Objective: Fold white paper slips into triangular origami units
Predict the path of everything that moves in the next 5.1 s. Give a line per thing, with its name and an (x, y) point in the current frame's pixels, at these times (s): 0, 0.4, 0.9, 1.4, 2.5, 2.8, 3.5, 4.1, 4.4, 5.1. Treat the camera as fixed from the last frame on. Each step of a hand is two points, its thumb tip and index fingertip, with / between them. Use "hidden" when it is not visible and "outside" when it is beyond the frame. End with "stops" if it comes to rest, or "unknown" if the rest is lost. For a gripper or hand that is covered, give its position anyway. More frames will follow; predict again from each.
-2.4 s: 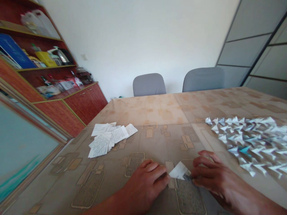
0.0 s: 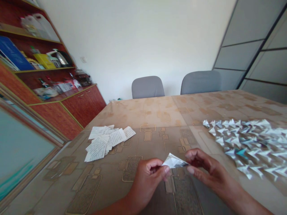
white printed paper slip: (174, 161) (175, 163) (175, 162) (174, 161) (179, 171) (181, 173) (179, 175) (178, 177) (180, 182) (181, 179)
left hand: (168, 166)/(170, 175) (172, 168)/(174, 177) (171, 168)/(173, 176) (171, 166)/(172, 175) (173, 168)/(176, 172) (175, 168)/(177, 169) (164, 165)/(173, 169) (170, 175)/(174, 168) (173, 186)/(172, 185) (183, 202)/(178, 185)
right hand: (190, 165)/(189, 163) (186, 166)/(186, 169) (185, 166)/(184, 167) (186, 168)/(182, 170) (186, 166)/(184, 156) (185, 167)/(182, 171) (190, 167)/(186, 171) (188, 177)/(182, 178) (188, 186)/(184, 186) (187, 181)/(187, 185)

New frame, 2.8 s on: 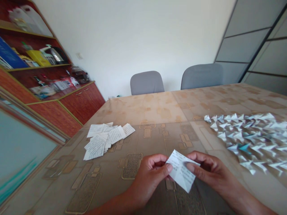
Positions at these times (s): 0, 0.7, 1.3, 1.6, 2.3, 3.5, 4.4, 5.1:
white printed paper slip: (182, 170) (179, 172) (179, 174) (181, 178) (181, 175) (179, 170) stops
left hand: (175, 165)/(178, 166) (164, 162)/(174, 166) (170, 171)/(174, 164) (174, 182)/(172, 182) (184, 198)/(178, 181) (174, 171)/(175, 162) outside/(182, 176) (183, 212)/(182, 174)
right hand: (186, 164)/(183, 168) (191, 164)/(187, 168) (189, 174)/(183, 175) (189, 182)/(185, 183) (189, 178)/(188, 181) (185, 166)/(187, 169) stops

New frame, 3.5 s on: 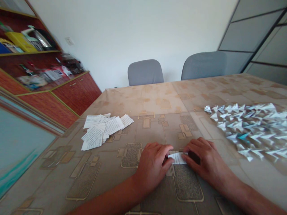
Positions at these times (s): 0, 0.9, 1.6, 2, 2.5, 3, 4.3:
left hand: (173, 159)/(174, 151) (180, 199)/(180, 164) (181, 196)/(181, 163) (182, 197)/(181, 163) (180, 197)/(181, 164) (172, 197)/(174, 165) (171, 190)/(173, 166)
right hand: (184, 155)/(185, 157) (184, 153)/(185, 157) (183, 153)/(185, 157) (183, 153)/(185, 157) (190, 161)/(187, 165) (187, 168)/(193, 178) (194, 159)/(200, 172)

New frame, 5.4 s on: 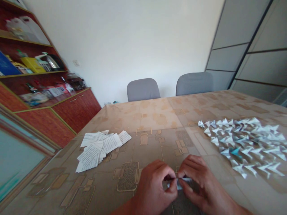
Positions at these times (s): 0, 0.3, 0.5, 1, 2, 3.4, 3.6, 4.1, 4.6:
white printed paper slip: (178, 183) (175, 179) (178, 181) (179, 179) (176, 169) (175, 171) (174, 170) (175, 170) (174, 172)
left hand: (169, 182)/(174, 185) (166, 176)/(169, 180) (169, 176)/(172, 180) (167, 177)/(172, 180) (172, 169)/(169, 175) (173, 170)/(173, 178) (174, 170)/(172, 175) (173, 169)/(170, 178) (174, 173)/(171, 185)
right hand: (182, 179)/(180, 185) (192, 162)/(193, 168) (182, 172)/(182, 173) (185, 170)/(188, 178) (189, 171)/(184, 163) (183, 170)/(186, 182) (183, 171)/(185, 181) (184, 169)/(185, 179) (182, 169)/(182, 179)

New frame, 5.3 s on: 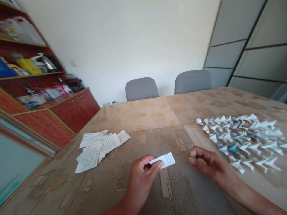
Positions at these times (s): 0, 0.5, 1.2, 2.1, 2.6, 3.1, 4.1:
white printed paper slip: (163, 161) (173, 170) (176, 165) (167, 164) (170, 162) (176, 170) (177, 177)
left hand: (163, 162)/(162, 172) (178, 179)/(172, 182) (168, 177)/(167, 182) (166, 172)/(164, 174) (167, 162)/(168, 163) (172, 170)/(172, 173) (172, 173)/(174, 176)
right hand: (187, 158)/(193, 167) (178, 171)/(182, 179) (183, 164)/(185, 172) (188, 158)/(193, 166) (180, 177)/(185, 182) (187, 174)/(179, 172) (183, 173)/(178, 176)

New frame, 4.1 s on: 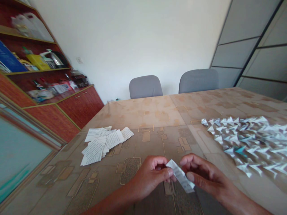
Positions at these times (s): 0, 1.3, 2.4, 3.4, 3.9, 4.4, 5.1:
white printed paper slip: (181, 176) (182, 178) (178, 172) stops
left hand: (176, 171)/(178, 175) (174, 185)/(172, 182) (171, 177)/(167, 178) (169, 175)/(167, 176) (171, 174)/(170, 168) (180, 183)/(179, 179) (174, 187)/(175, 183)
right hand: (188, 173)/(182, 175) (190, 178)/(185, 184) (182, 168)/(189, 174) (183, 168)/(190, 174) (183, 167)/(188, 172) (185, 166)/(188, 170) (188, 181)/(190, 189)

